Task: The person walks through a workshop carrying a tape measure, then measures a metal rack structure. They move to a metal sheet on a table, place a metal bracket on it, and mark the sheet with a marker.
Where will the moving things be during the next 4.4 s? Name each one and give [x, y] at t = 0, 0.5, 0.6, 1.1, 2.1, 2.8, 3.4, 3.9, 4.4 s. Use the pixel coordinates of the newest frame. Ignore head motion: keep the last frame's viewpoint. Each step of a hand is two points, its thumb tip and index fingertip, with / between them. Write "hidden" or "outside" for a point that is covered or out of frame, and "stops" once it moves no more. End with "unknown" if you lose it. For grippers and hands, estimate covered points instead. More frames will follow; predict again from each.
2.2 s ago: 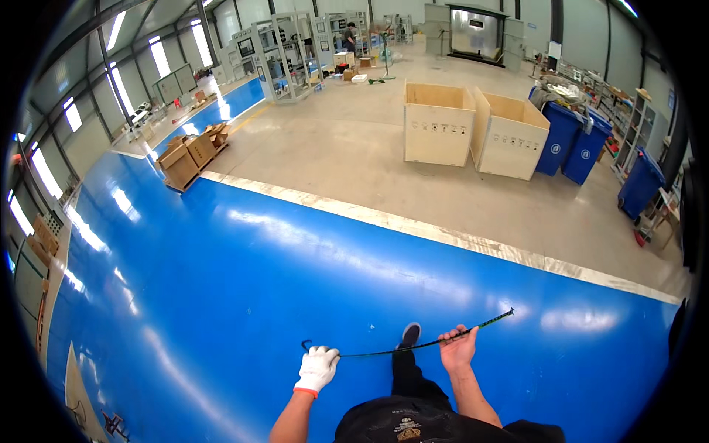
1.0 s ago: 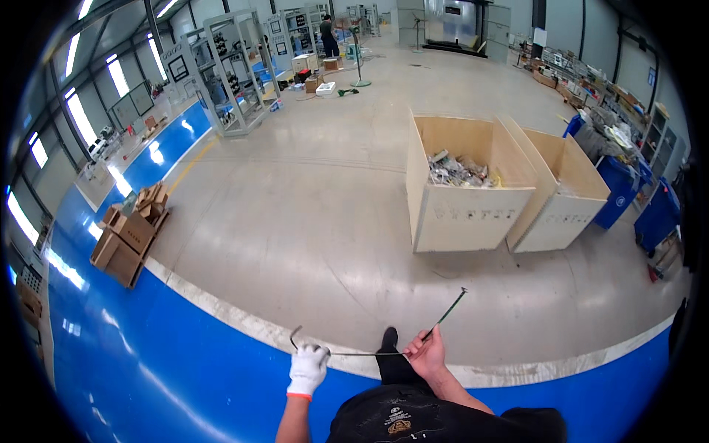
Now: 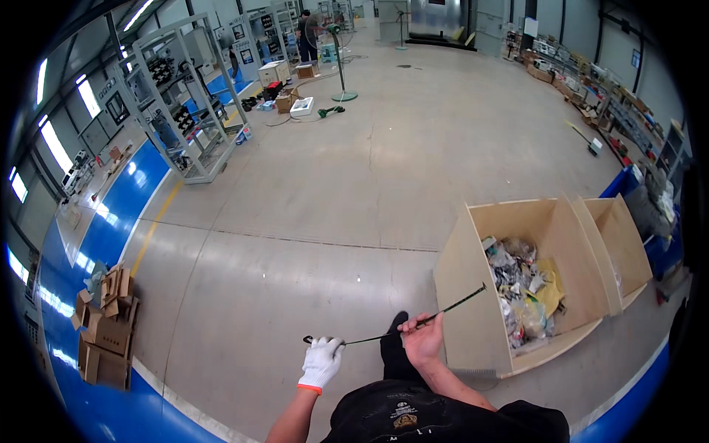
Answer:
tape measure with green blade: [371, 339] [373, 180] [370, 164] [377, 98] [385, 54] [388, 44] [381, 38] [378, 34] [369, 30]
left hand: [342, 347]/[342, 344] [354, 201]/[353, 201] [354, 182]/[353, 181] [368, 103]/[368, 103] [380, 57]/[380, 56] [384, 48]/[384, 48] [378, 40]/[378, 40] [376, 37]/[375, 38] [366, 32]/[366, 33]
right hand: [443, 312]/[421, 319] [410, 151]/[397, 157] [404, 138]/[392, 143] [414, 91]/[404, 92] [407, 48]/[400, 50] [401, 38]/[397, 39] [396, 34]/[392, 35] [387, 29]/[385, 30] [377, 25]/[375, 26]

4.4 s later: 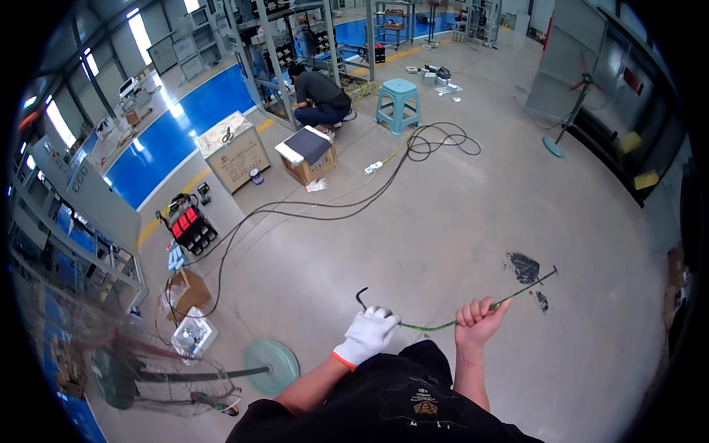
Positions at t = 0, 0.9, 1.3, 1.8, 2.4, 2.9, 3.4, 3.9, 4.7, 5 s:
tape measure with green blade: [414, 328] [443, 133] [426, 91] [424, 72] [417, 64] stops
left hand: [393, 327]/[394, 321] [432, 143]/[430, 144] [416, 96]/[415, 96] [418, 80]/[416, 81] [415, 72]/[413, 74] stops
right hand: [511, 301]/[484, 318] [483, 110]/[472, 118] [467, 82]/[457, 85] [447, 59]/[441, 62] [432, 50]/[428, 54] stops

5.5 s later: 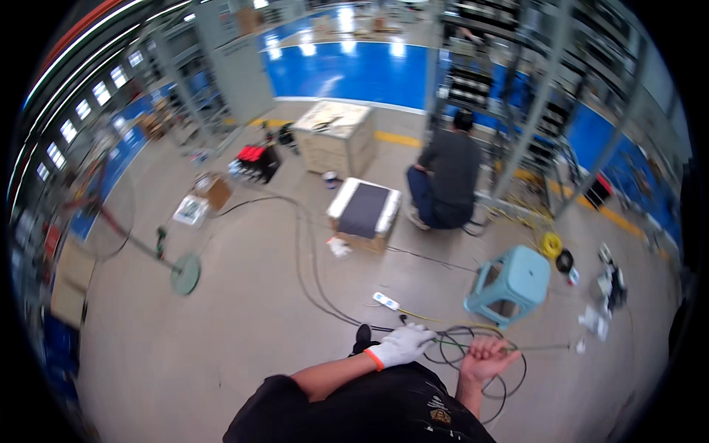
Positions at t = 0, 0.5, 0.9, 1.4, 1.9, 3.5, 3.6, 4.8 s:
tape measure with green blade: [445, 342] [447, 345] [447, 346] [445, 345] [446, 345] [384, 243] [384, 243] [509, 183]
left hand: [431, 343]/[433, 336] [428, 345]/[430, 340] [428, 346]/[431, 340] [427, 343]/[431, 337] [426, 344]/[430, 339] [374, 251]/[380, 247] [373, 250]/[379, 246] [499, 193]/[500, 192]
right hand: [520, 350]/[493, 353] [516, 353]/[486, 355] [517, 349]/[486, 355] [514, 351]/[484, 361] [517, 358]/[484, 359] [440, 247]/[409, 248] [438, 244]/[406, 246] [530, 170]/[518, 173]

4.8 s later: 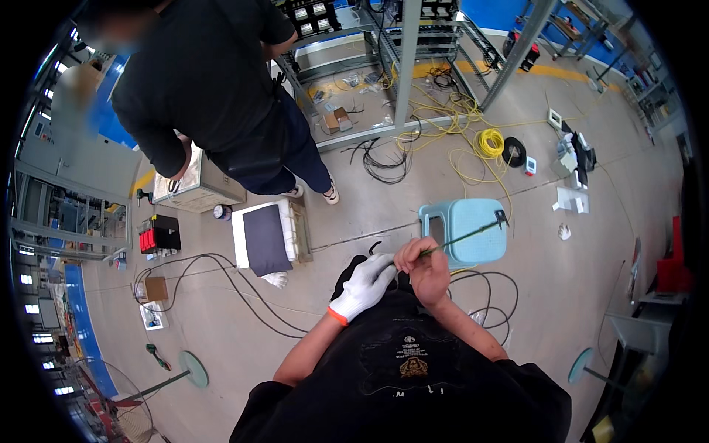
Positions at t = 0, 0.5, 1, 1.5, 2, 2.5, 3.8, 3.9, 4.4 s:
tape measure with green blade: [401, 267] [348, 135] [337, 75] [356, 21] [361, 19] [337, 17] hidden hidden hidden
long grey metal bracket: [299, 92] [299, 92] [299, 92] [299, 92] [299, 92] [283, 98] [316, 59] [325, 57] [385, 66]
left hand: [392, 269]/[395, 262] [345, 149]/[350, 143] [333, 88]/[339, 87] [325, 41]/[320, 42] [275, 43]/[261, 49] [264, 56]/[264, 53] outside outside [329, 15]/[327, 14]
right hand: [436, 249]/[412, 259] [347, 115]/[336, 120] [331, 74]/[325, 76] [360, 9]/[355, 16] [367, 9]/[361, 13] [348, 10]/[343, 12] [312, 11]/[321, 10] [308, 11]/[322, 9] [339, 2]/[351, 2]

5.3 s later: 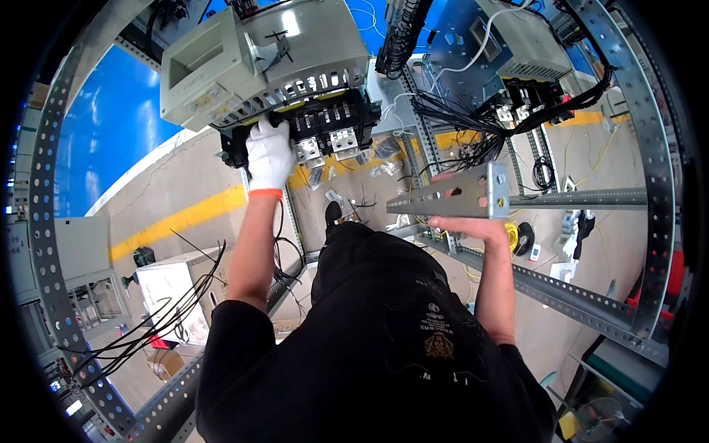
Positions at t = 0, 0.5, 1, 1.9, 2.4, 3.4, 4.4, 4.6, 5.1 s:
tape measure with green blade: hidden hidden [423, 94] [411, 84] [417, 84] [420, 80] [422, 82] [420, 82] [421, 61]
long grey metal bracket: [454, 194] [431, 81] [403, 47] [380, 49] [389, 50] [398, 58] [367, 45] [361, 46] [367, 24]
left hand: [287, 140]/[283, 122] [334, 176]/[323, 172] [389, 168]/[386, 177] [321, 153]/[296, 163] [328, 156]/[351, 167] [347, 138]/[357, 132] [351, 145]/[355, 140] [350, 144]/[353, 140] [344, 138]/[353, 134]
right hand: [432, 223]/[439, 183] [396, 137]/[392, 92] [378, 73]/[380, 52] [362, 60]/[364, 37] [373, 56]/[377, 37] [371, 80]/[370, 32] [369, 64]/[371, 29] [365, 64]/[375, 35] [362, 44]/[366, 9]

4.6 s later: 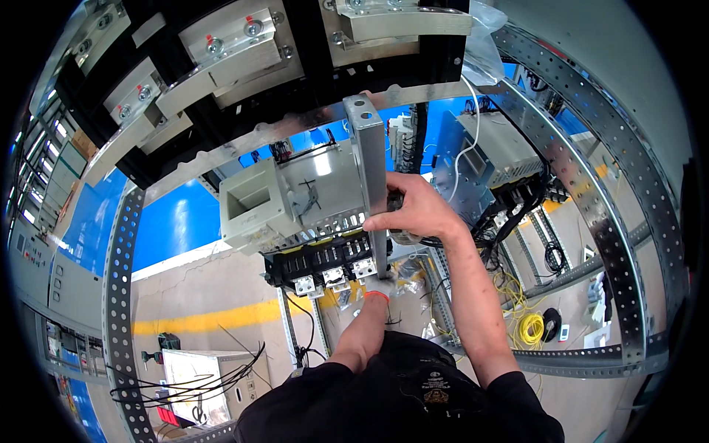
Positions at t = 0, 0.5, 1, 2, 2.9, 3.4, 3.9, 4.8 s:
tape measure with green blade: [403, 230] [400, 218] [412, 206] [404, 210] [412, 203] [405, 205] [404, 212] [404, 221]
long grey metal bracket: [373, 186] [375, 169] [389, 184] [375, 164] [390, 187] [386, 187] [382, 185] [365, 156]
right hand: [366, 225]/[373, 198] [361, 214]/[364, 183] [376, 186]/[378, 161] [362, 202]/[365, 172] [373, 183]/[375, 158] [363, 184]/[364, 157] [362, 197]/[356, 150] [365, 214]/[362, 160]

